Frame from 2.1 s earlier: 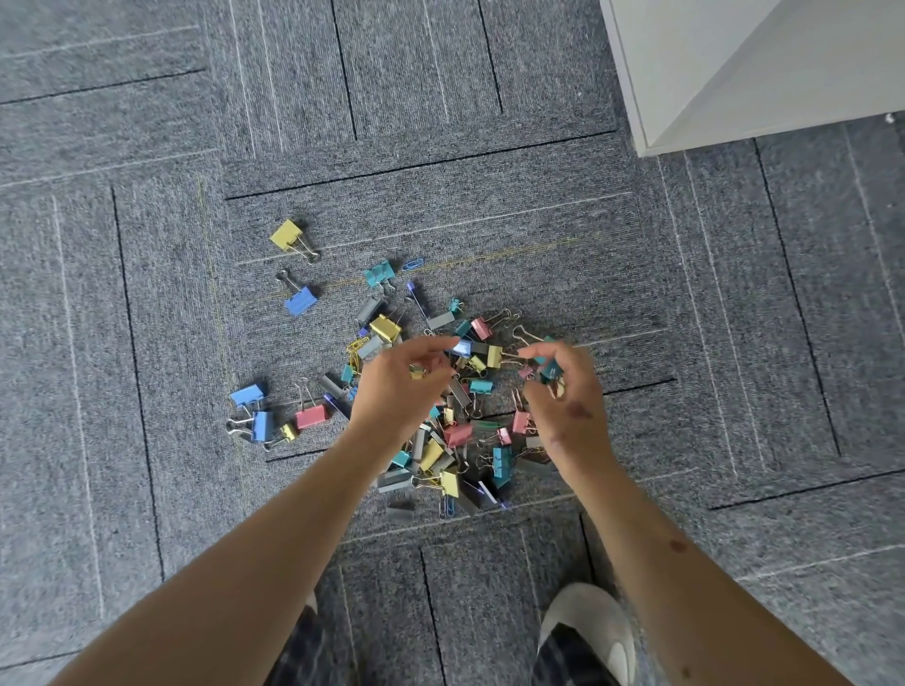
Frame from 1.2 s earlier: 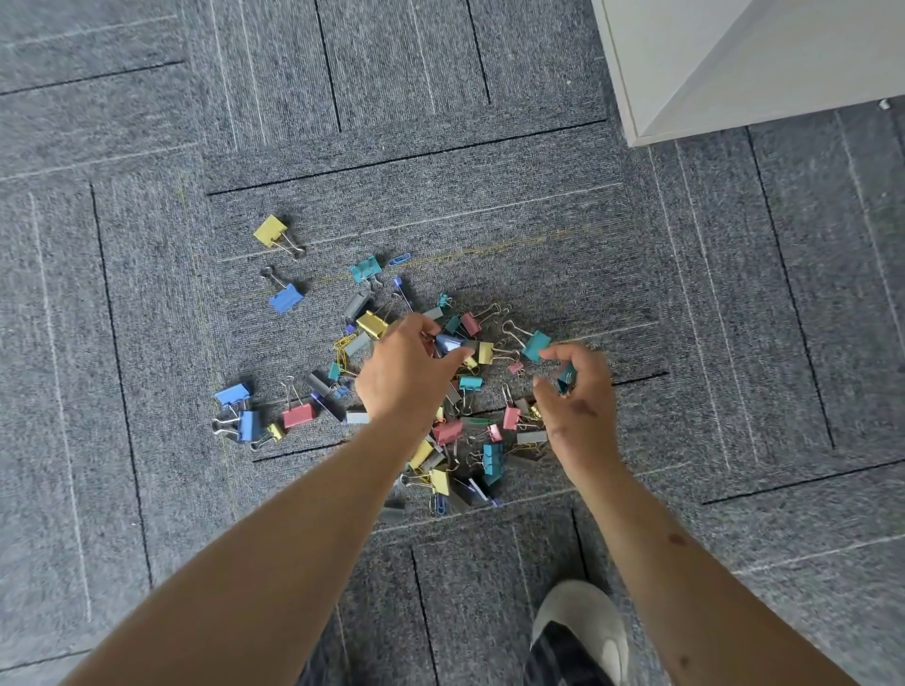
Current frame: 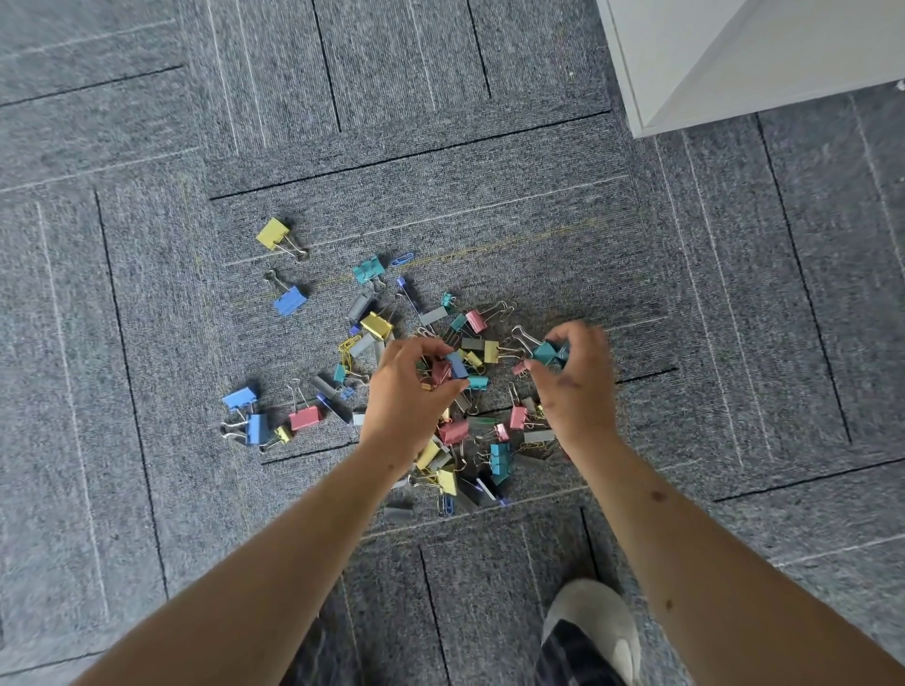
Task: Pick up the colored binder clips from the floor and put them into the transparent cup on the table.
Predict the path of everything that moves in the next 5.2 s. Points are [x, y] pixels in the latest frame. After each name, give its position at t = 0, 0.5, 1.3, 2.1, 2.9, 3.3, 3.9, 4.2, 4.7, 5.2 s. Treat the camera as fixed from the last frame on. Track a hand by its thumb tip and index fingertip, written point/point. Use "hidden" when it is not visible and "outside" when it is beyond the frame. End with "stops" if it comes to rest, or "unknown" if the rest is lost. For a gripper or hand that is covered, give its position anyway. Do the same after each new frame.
bunch of blue and pink binder clips: [454, 366] [446, 355] [420, 344] [381, 360] [345, 334] [360, 329] [360, 326] [311, 283] hidden hidden
bunch of teal binder clips: [549, 354] [561, 335] [530, 342] [490, 351] [492, 346] [488, 345] [494, 341] [510, 285] hidden hidden
yellow binder clip: [376, 325] [376, 325] [376, 325] [376, 325] [376, 325] [380, 324] [382, 324] [351, 281] hidden hidden
left hand: [463, 380]/[448, 349] [457, 370]/[442, 345] [436, 352]/[433, 326] [400, 366]/[400, 344] [363, 334]/[358, 313] [392, 331]/[370, 305] [387, 339]/[371, 320] [362, 304]/[336, 269] unknown
right hand: [531, 359]/[547, 343] [534, 331]/[547, 335] [484, 343]/[503, 332] [491, 374]/[490, 335] [476, 361]/[488, 333] [468, 355]/[482, 335] [475, 351]/[485, 327] [479, 303]/[488, 274] unknown

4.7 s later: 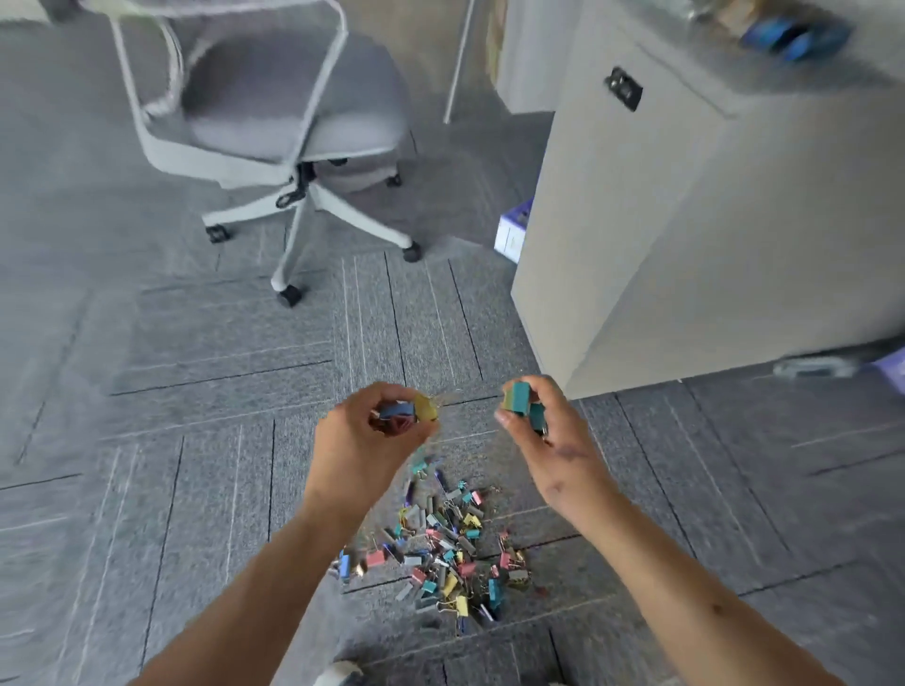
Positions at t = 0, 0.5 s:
bunch of blue and pink binder clips: [399, 412] [778, 86]
left hand: [434, 430]/[423, 405] outside

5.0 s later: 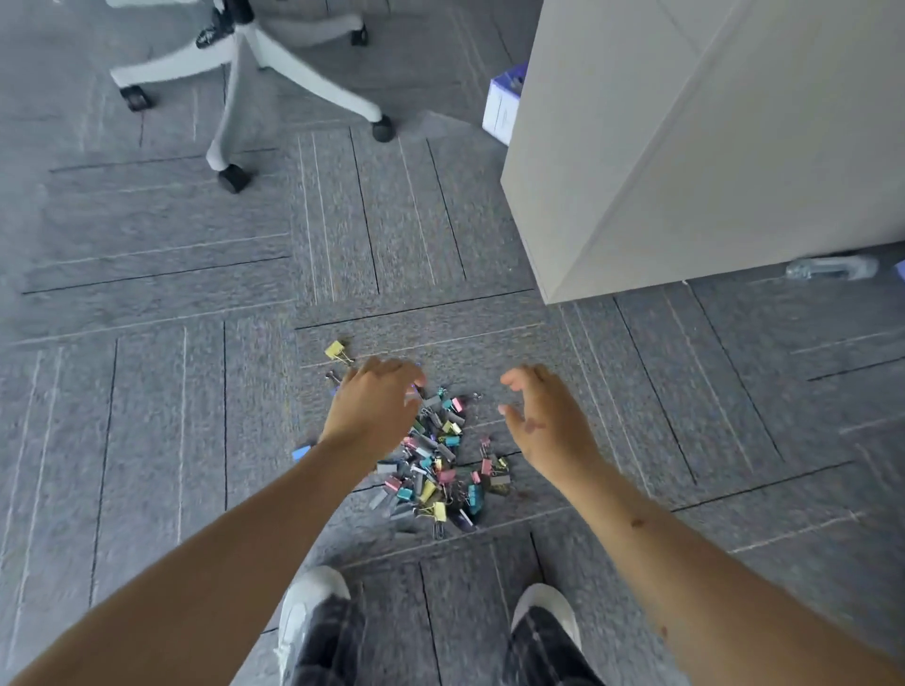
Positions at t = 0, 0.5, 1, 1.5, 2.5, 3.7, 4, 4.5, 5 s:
bunch of grey staple strips: hidden hidden hidden [409, 449] [412, 450] [398, 452] [380, 459] [376, 462] [376, 466]
bunch of grey staple strips and small clips: hidden hidden hidden [451, 449] [460, 442] [443, 443] [423, 445] [405, 452] [404, 454]
left hand: [414, 389]/[423, 375] [422, 437]/[427, 426] [424, 461]/[429, 448] [411, 452]/[413, 441] [414, 454]/[416, 439] [398, 454]/[397, 443] [389, 460]/[384, 451] [383, 464]/[380, 448] [380, 470]/[380, 453]
right hand: [502, 404]/[505, 380] [461, 443]/[463, 438] [440, 453]/[446, 444] [451, 450]/[452, 452] [446, 445]/[445, 437] [434, 445]/[430, 440] [422, 449]/[416, 439] [403, 458]/[396, 443] [404, 461]/[403, 450]

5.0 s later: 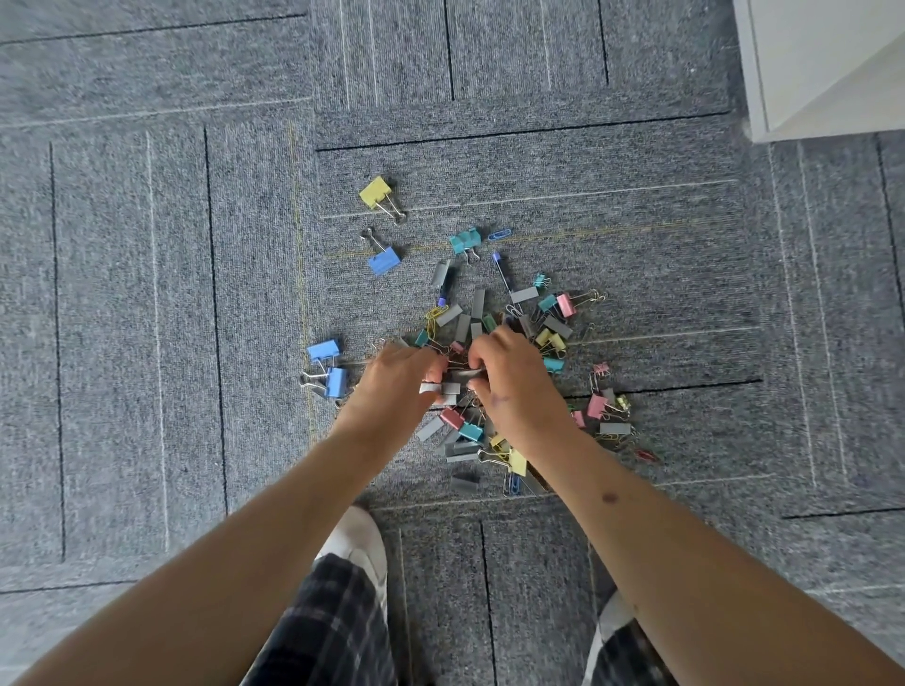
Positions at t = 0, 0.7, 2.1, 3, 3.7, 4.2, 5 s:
bunch of grey staple strips: [431, 385] [429, 367] [431, 278] [442, 288] [405, 314] [399, 309] [421, 329]
bunch of grey staple strips and small clips: [474, 371] [525, 329] [526, 302] [532, 306] [492, 299] [478, 301] [531, 297]
left hand: [437, 390]/[439, 366] [448, 372]/[440, 358] [462, 284]/[427, 268] [459, 297]/[434, 292] [432, 324]/[416, 319] [426, 321]/[414, 300] [434, 304]/[450, 313]
right hand: [472, 380]/[474, 365] [517, 336]/[515, 334] [520, 306]/[527, 293] [526, 296]/[521, 292] [482, 290]/[487, 293] [484, 303]/[481, 295] [512, 283]/[508, 291]

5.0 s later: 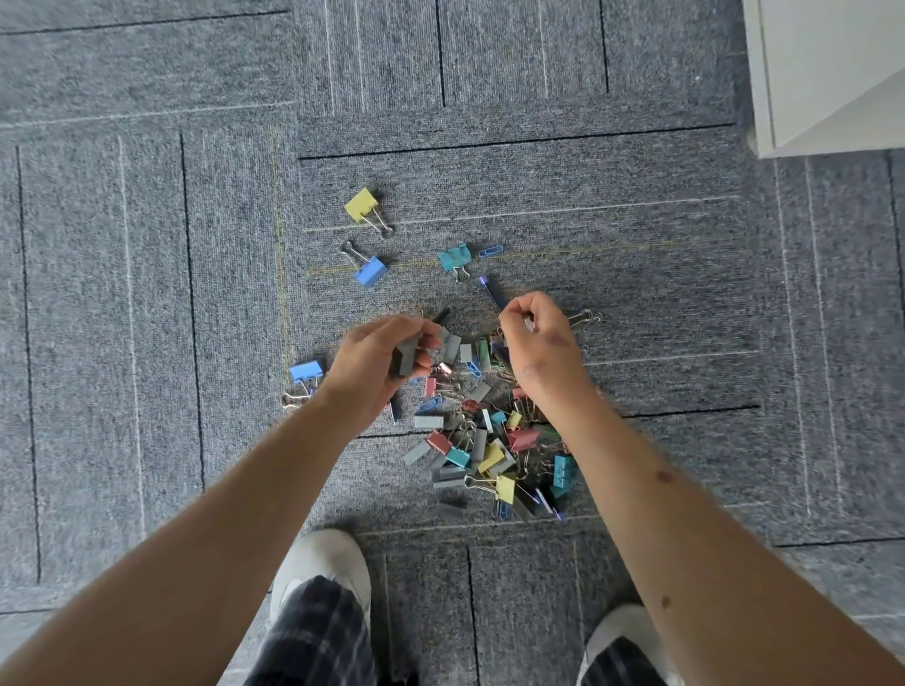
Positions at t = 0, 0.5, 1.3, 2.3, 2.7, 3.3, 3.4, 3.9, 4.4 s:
bunch of grey staple strips: [406, 355] [412, 357] [436, 342] [420, 346] [403, 345] [393, 344] [395, 344] [396, 345] [414, 340]
bunch of grey staple strips and small clips: [522, 322] [524, 351] [538, 351] [490, 360] [463, 355] [453, 356] [453, 356] [469, 359] [507, 335]
left hand: [420, 328]/[436, 339] [423, 341]/[436, 334] [468, 360]/[437, 329] [446, 345]/[441, 348] [427, 344]/[428, 343] [409, 344]/[413, 339] [409, 343]/[412, 341] [415, 344]/[415, 340] [443, 344]/[440, 338]
right hand: [502, 308]/[497, 317] [523, 326]/[515, 327] [527, 346]/[525, 349] [472, 361]/[495, 343] [451, 353]/[474, 349] [440, 354]/[461, 348] [442, 359]/[458, 346] [453, 354]/[462, 338] [497, 336]/[502, 323]

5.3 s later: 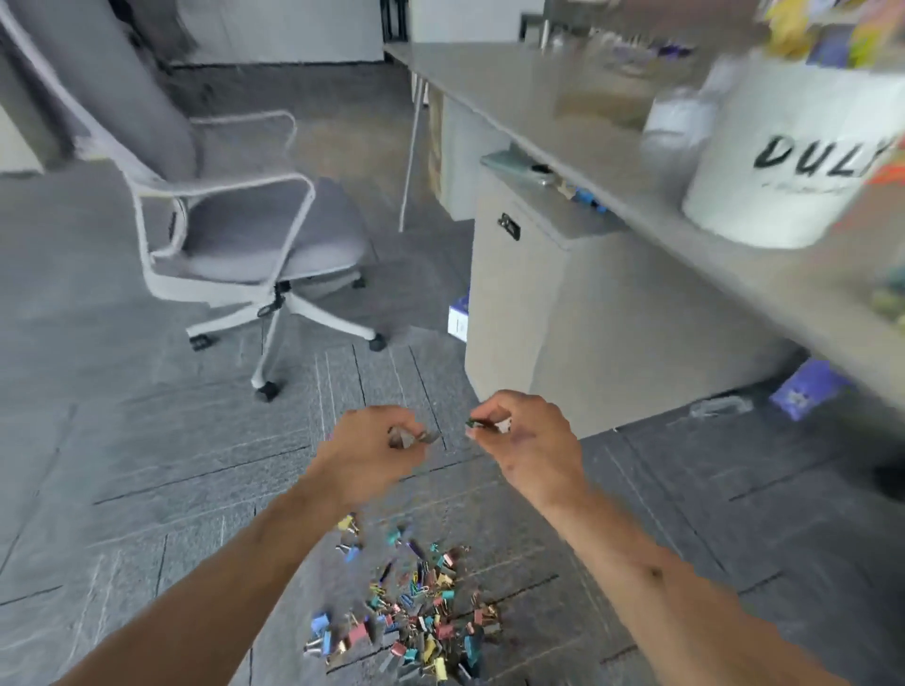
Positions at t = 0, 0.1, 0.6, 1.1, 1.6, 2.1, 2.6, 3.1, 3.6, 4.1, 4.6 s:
bunch of grey staple strips: [413, 438] [416, 418] [747, 204] outside outside outside outside outside outside outside hidden
bunch of grey staple strips and small clips: [482, 424] [496, 399] outside outside outside outside outside outside outside outside hidden
left hand: [428, 442]/[424, 445] [433, 428]/[428, 428] [816, 214]/[792, 210] outside outside outside outside outside [865, 112]/[848, 51] [472, 327]/[467, 316] [416, 475]/[415, 461]
right hand: [467, 425]/[471, 419] [483, 402]/[486, 396] [897, 219]/outside outside outside outside outside outside outside [525, 288]/[534, 256] [470, 458]/[473, 441]

